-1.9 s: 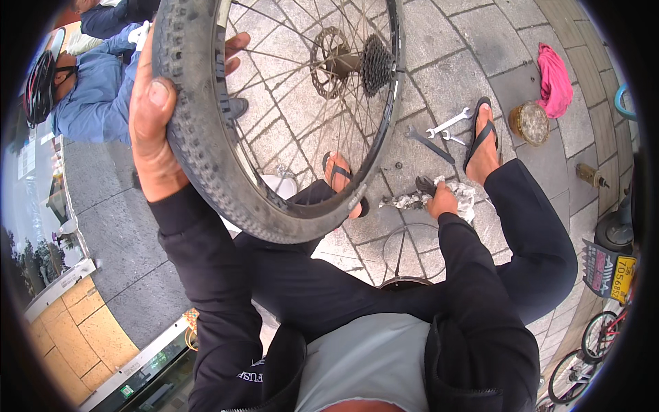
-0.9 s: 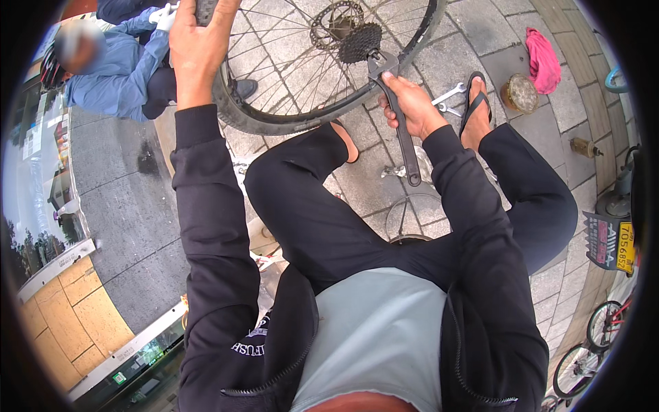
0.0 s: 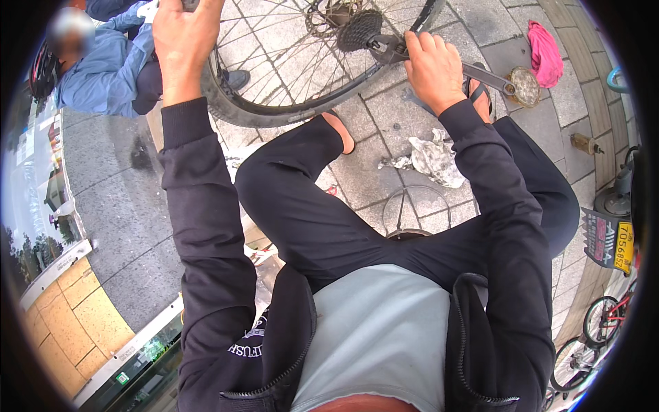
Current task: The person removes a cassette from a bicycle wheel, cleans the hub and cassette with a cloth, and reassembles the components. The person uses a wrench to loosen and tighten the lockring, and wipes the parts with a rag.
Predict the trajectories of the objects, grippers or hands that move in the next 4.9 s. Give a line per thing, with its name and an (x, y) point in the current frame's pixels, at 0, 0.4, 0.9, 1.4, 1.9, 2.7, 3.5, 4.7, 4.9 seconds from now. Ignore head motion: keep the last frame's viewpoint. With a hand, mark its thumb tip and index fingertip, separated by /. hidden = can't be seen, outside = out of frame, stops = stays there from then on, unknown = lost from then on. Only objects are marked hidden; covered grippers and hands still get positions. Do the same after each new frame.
bicycle wheel with knobby tire: (317, 33) (319, 30) (318, 28) (306, 21) (299, 19) (305, 14) (306, 14) outside outside
black sprocket cassette: (359, 31) (360, 32) (357, 32) (341, 23) (335, 21) (341, 19) (343, 20) (316, 3) (366, 42)
large adjustable wrench: (453, 65) (439, 126) hidden hidden hidden hidden hidden hidden hidden
right hand: (408, 59)/(410, 35) (417, 121)/(428, 116) (393, 96)/(393, 101) (383, 43)/(379, 53) (378, 55)/(385, 54) (375, 53)/(382, 48) (375, 49)/(381, 49) (380, 52)/(391, 46) (379, 37)/(379, 44)

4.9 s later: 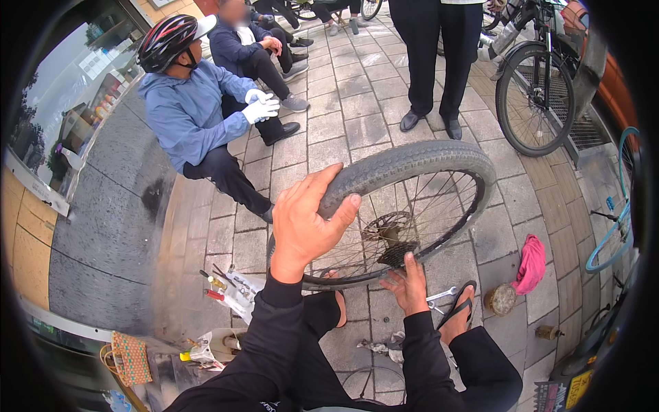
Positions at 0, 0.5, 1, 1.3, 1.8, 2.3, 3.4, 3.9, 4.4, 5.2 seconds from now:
bicycle wheel with knobby tire: (386, 218) (378, 221) (378, 219) (383, 231) (386, 228) (393, 233) hidden hidden hidden (352, 250)
black sprocket cassette: (397, 253) (398, 258) (399, 266) (409, 264) (414, 270) (412, 269) (384, 324) stops
small greasy white rag: (374, 347) (374, 347) (374, 347) (374, 347) (374, 347) (374, 347) (374, 347) (374, 347) (374, 349) (404, 248)
left hand: (358, 200)/(337, 168) (364, 204)/(344, 171) (358, 200)/(337, 169) (362, 195)/(340, 164) (388, 215)/(362, 178) (386, 215)/(363, 175) unknown
right hand: (409, 255)/(405, 255) (414, 244)/(396, 249) (407, 249)/(402, 249) (397, 259)/(417, 250) (395, 275)/(431, 255) (390, 273)/(429, 254) (409, 321)/(413, 321) (425, 352)/(430, 348) (376, 360)/(376, 357) (404, 254)/(410, 250)

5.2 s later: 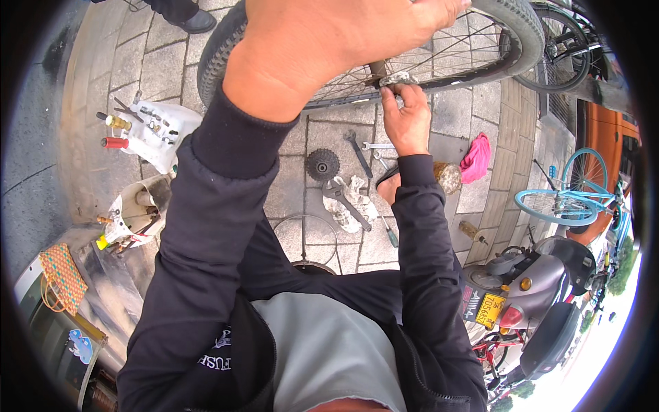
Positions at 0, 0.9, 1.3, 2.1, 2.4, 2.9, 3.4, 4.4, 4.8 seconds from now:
bicycle wheel with knobby tire: (396, 57) (427, 57) (435, 54) (425, 46) (418, 43) (434, 40) (431, 47) (409, 47) (399, 48)
small greasy white rag: (398, 82) (400, 83) (403, 84) (367, 100) (403, 87) (389, 91) (368, 90) (403, 76) (387, 76)
left hand: outside (463, 1)/outside outside (463, 10)/outside outside (461, 12)/outside outside outside outside
right hand: (388, 90)/(394, 87) (392, 86)/(397, 93) (393, 89)/(395, 99) (371, 105)/(369, 103) (385, 93)/(389, 90) (368, 94)/(371, 92) (371, 94)/(367, 92) (394, 86)/(398, 86) (377, 92)/(383, 92)

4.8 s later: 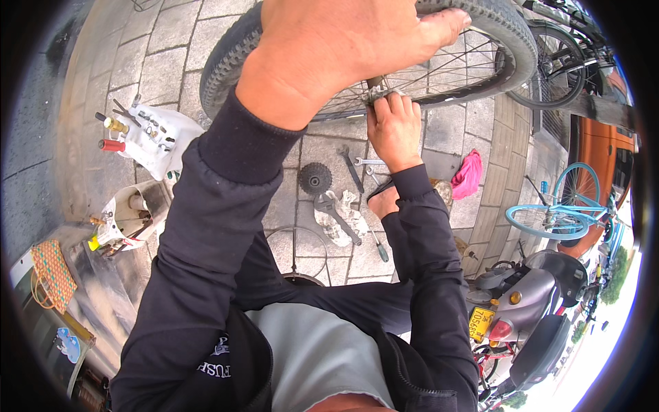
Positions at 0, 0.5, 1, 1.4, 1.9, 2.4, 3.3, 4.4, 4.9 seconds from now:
bicycle wheel with knobby tire: (396, 72) (408, 71) (385, 69) (384, 69) (395, 66) (390, 65) (381, 67) (389, 75) (396, 74)
small greasy white rag: (383, 95) (387, 92) (403, 88) (376, 104) (364, 105) (383, 101) (383, 98) (395, 113) (395, 99)
left hand: (464, 15)/outside (450, 6)/outside (449, 5)/outside (445, 2)/outside (463, 9)/outside (454, 1)/outside (463, 5)/outside (460, 7)/outside (475, 19)/outside
right hand: (372, 109)/(378, 110) (373, 102)/(381, 104) (389, 92)/(392, 98) (381, 104)/(379, 101) (367, 110)/(370, 101) (391, 118)/(392, 110) (371, 104)/(382, 98) (409, 100)/(406, 106) (382, 100)/(391, 100)

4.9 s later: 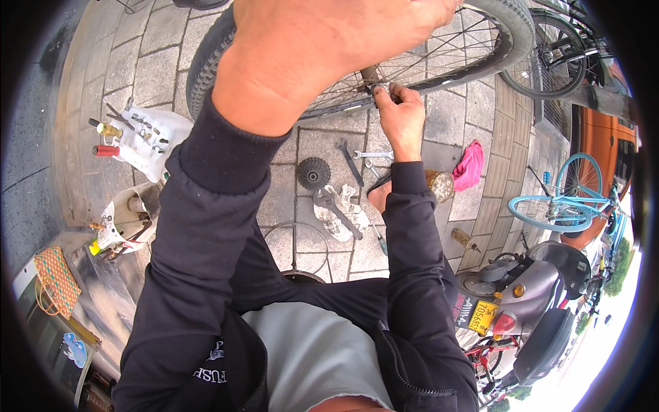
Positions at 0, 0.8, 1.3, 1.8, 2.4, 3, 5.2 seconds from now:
bicycle wheel with knobby tire: (386, 64) (400, 72) (380, 68) (378, 69) (369, 70) (384, 75) (389, 73)
small greasy white rag: (391, 91) (394, 109) (418, 119) (385, 113) (393, 134) (400, 129) (416, 120)
left hand: (470, 0)/outside (458, 3)/outside (468, 7)/outside (468, 12)/outside outside (472, 2)/outside outside
right hand: (378, 91)/(388, 92) (397, 104)/(399, 112) (431, 113)/(426, 112) (395, 100)/(386, 105) (398, 118)/(395, 126) (398, 125)/(405, 132) (308, 180)/(311, 171)

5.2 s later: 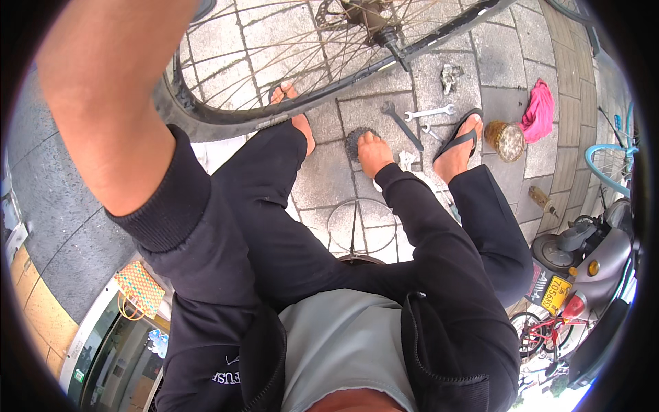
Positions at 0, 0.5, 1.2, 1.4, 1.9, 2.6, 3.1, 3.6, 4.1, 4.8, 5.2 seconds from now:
bicycle wheel with knobby tire: (324, 41) (296, 12) outside outside (127, 56) hidden (187, 99) (255, 172) (277, 38) (424, 61) (466, 60)
black sprocket cassette: (357, 143) (391, 124) (365, 68) (365, 63) (363, 62) (344, 65) (365, 54) (385, 45) (405, 36) (399, 63) (419, 61)
right hand: (363, 152)/(364, 142) (402, 129)/(407, 122) (414, 86)/(431, 65) (413, 82)/(433, 62) (424, 77)/(439, 60) (432, 69)/(437, 56) (446, 84)/(449, 72) (452, 74)/(448, 64) (425, 39)/(418, 33) (470, 71)/(455, 61) (463, 76)/(452, 63)

